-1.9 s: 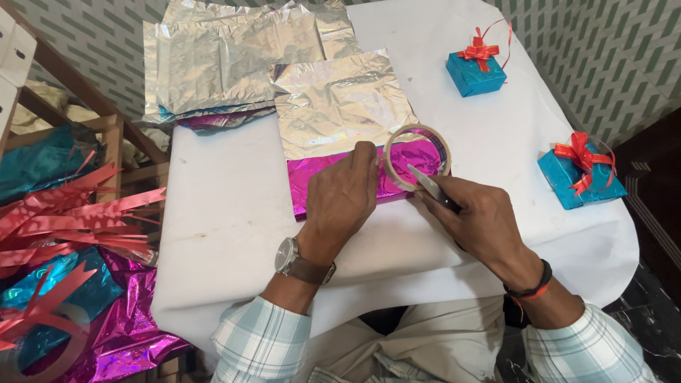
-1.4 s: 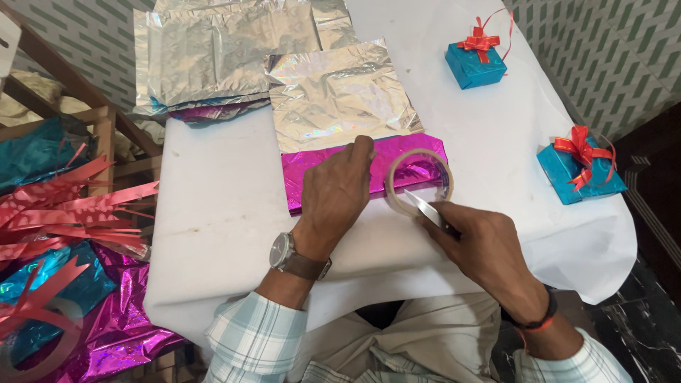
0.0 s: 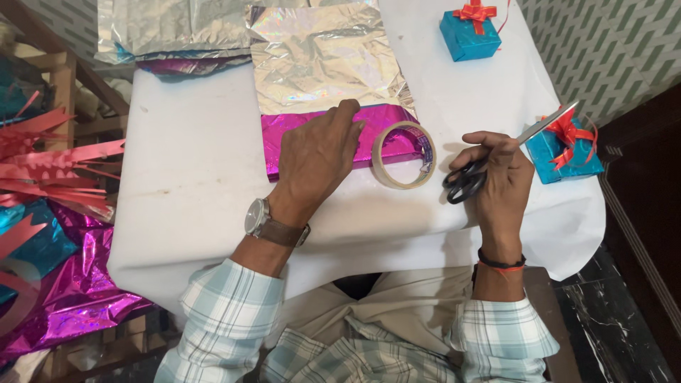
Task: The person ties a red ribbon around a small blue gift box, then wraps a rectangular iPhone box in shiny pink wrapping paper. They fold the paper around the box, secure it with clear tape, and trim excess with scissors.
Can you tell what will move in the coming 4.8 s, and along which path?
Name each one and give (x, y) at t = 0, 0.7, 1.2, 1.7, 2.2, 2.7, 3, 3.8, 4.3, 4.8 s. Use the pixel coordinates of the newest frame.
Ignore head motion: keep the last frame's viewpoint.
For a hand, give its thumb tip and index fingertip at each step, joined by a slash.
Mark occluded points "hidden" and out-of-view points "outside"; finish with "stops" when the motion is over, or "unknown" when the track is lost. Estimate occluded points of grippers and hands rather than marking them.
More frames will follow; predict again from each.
roll of clear tape: (403, 154) (403, 154) (403, 154) (403, 154) (403, 154) (403, 154) (403, 154) (473, 112) (473, 116) (478, 110)
black-handled scissors: (496, 157) (486, 148) (473, 184) (403, 195) (386, 175) (381, 186) (395, 199) (504, 147) (499, 107) (490, 134)
left hand: (362, 125)/(354, 112) (362, 125)/(355, 109) (360, 123)/(353, 118) (360, 124)/(353, 118) (358, 131)/(354, 121) (355, 123)/(350, 117) (357, 118)/(348, 113) (365, 122)/(347, 122) (365, 124)/(346, 125) (388, 152)/(350, 127)
right hand: (510, 143)/(468, 141) (471, 169)/(475, 111) (456, 197)/(459, 135) (452, 190)/(364, 190) (410, 170)/(351, 162) (391, 196)/(344, 167) (410, 219)/(363, 186) (465, 152)/(498, 132) (478, 143)/(508, 75) (494, 152)/(481, 116)

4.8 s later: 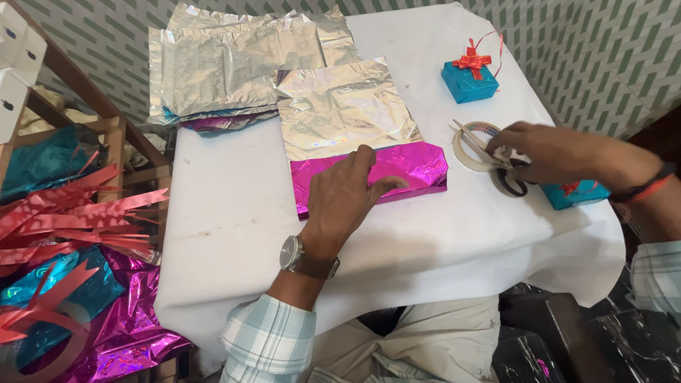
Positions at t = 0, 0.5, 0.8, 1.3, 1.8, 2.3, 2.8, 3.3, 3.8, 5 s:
left hand: (404, 183)/(367, 164) (405, 195)/(368, 166) (402, 193)/(369, 163) (381, 168)/(372, 163) (389, 181)/(368, 165) (363, 160)/(344, 147) (362, 161)/(345, 148) (354, 153)/(346, 150) stops
right hand: (503, 178)/(486, 148) (414, 187)/(395, 180) (416, 198)/(396, 177) (395, 174)/(403, 102) (379, 160)/(371, 107) (378, 159)/(372, 106) (381, 117)/(370, 101) (370, 132)/(365, 115) (370, 132)/(365, 112) (374, 147)/(373, 147)

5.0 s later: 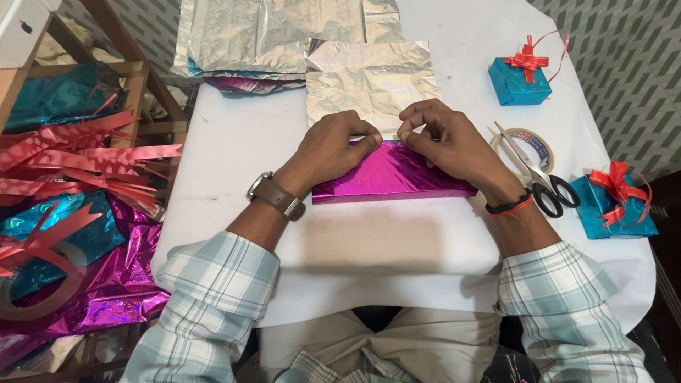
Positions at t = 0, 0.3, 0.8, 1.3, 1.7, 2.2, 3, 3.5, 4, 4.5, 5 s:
box in shiny pink wrapping paper: (385, 155) (385, 155) (383, 155) (384, 155) (383, 155) (383, 155) (386, 150) (388, 139) (404, 148) (408, 180) (404, 192)
left hand: (380, 140)/(374, 139) (380, 140)/(374, 138) (379, 140)/(374, 138) (380, 139)/(375, 138) (379, 140)/(374, 141) (379, 138)/(374, 140) (377, 140)/(374, 141) (379, 144)/(368, 120) (383, 151)/(377, 144) (389, 209)/(367, 171) (371, 213)/(371, 191)
right hand: (404, 140)/(403, 140) (398, 145)/(398, 145) (393, 145)/(395, 138) (393, 132)/(401, 107) (388, 142)/(396, 111) (386, 139)/(394, 113) (379, 69)/(372, 45) (399, 24)/(406, 12) (434, 49)/(435, 34) (451, 155)/(453, 143) (426, 254)/(410, 231)

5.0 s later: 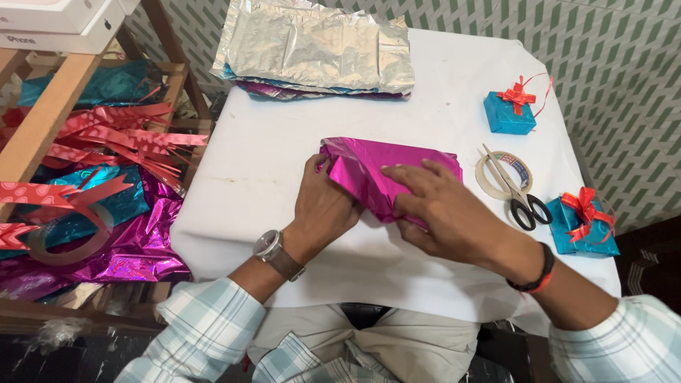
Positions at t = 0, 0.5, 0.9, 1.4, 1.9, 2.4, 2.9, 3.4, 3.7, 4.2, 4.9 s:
box in shiny pink wrapping paper: (392, 179) (392, 182) (388, 182) (390, 177) (390, 177) (392, 179) (392, 181) (392, 177) (393, 179) (394, 179) (400, 161)
left hand: (363, 198)/(365, 179) (369, 203)/(361, 178) (325, 179)/(317, 128) (335, 193)/(352, 182) (374, 217)/(385, 181) (364, 208)/(372, 190) (355, 198)/(362, 177) (352, 194)/(360, 172) (349, 192)/(358, 175) (347, 192)/(357, 177) (352, 153)/(356, 149)
right hand: (404, 228)/(392, 208) (391, 235)/(397, 225) (394, 231)/(401, 223) (395, 227)/(394, 207) (394, 226)/(387, 192) (396, 228)/(385, 184) (400, 228)/(384, 189) (428, 210)/(421, 187) (431, 209)/(423, 186) (433, 208)/(426, 187) (444, 160)/(439, 151)

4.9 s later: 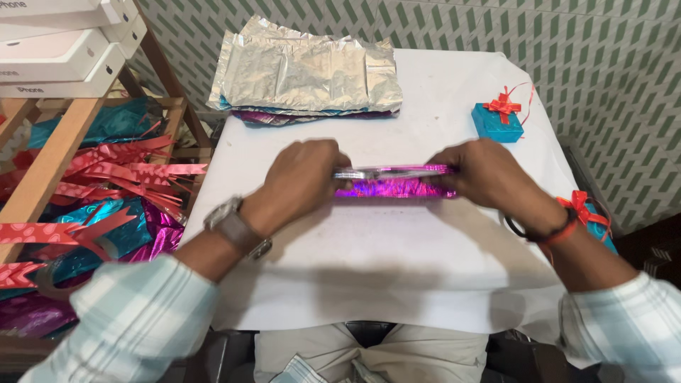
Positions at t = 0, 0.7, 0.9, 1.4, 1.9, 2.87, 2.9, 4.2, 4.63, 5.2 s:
box in shiny pink wrapping paper: (390, 184) (385, 182) (383, 185) (385, 193) (383, 190) (380, 198) (380, 200) (377, 190) stops
left hand: (341, 179)/(344, 175) (346, 176)/(342, 157) (348, 172)/(342, 150) (348, 194)/(335, 182) (337, 179)/(335, 183) (338, 178)/(334, 169) (337, 179)/(334, 170) (321, 175)/(316, 162) (318, 172)/(327, 162) (319, 157)/(312, 141)
right hand: (435, 181)/(430, 172) (423, 168)/(428, 166) (419, 166)/(425, 158) (441, 177)/(427, 166) (443, 188)/(431, 173) (424, 176)/(415, 172) (424, 177)/(415, 173) (389, 217)/(388, 185) (389, 214)/(389, 183) (391, 212)/(390, 182)

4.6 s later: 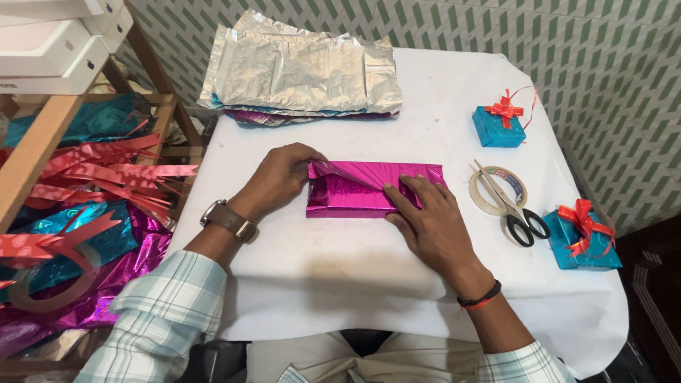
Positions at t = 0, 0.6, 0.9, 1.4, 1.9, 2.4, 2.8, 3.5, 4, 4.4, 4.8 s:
left hand: (313, 173)/(323, 162) (315, 159)/(308, 141) (374, 217)/(372, 178) (373, 212)/(371, 180) (374, 213)/(377, 178) (375, 210)/(375, 181) (379, 220)/(373, 181) (381, 219)/(375, 170) (383, 211)/(384, 183) (379, 214)/(396, 176) (386, 217)/(395, 174)
right hand: (387, 217)/(387, 185) (389, 215)/(388, 184) (386, 216)/(390, 183) (389, 214)/(396, 182) (390, 215)/(396, 184) (388, 214)/(397, 181) (389, 212)/(398, 182) (388, 215)/(399, 184) (388, 215)/(400, 185) (388, 215)/(402, 181) (459, 197)/(468, 176)

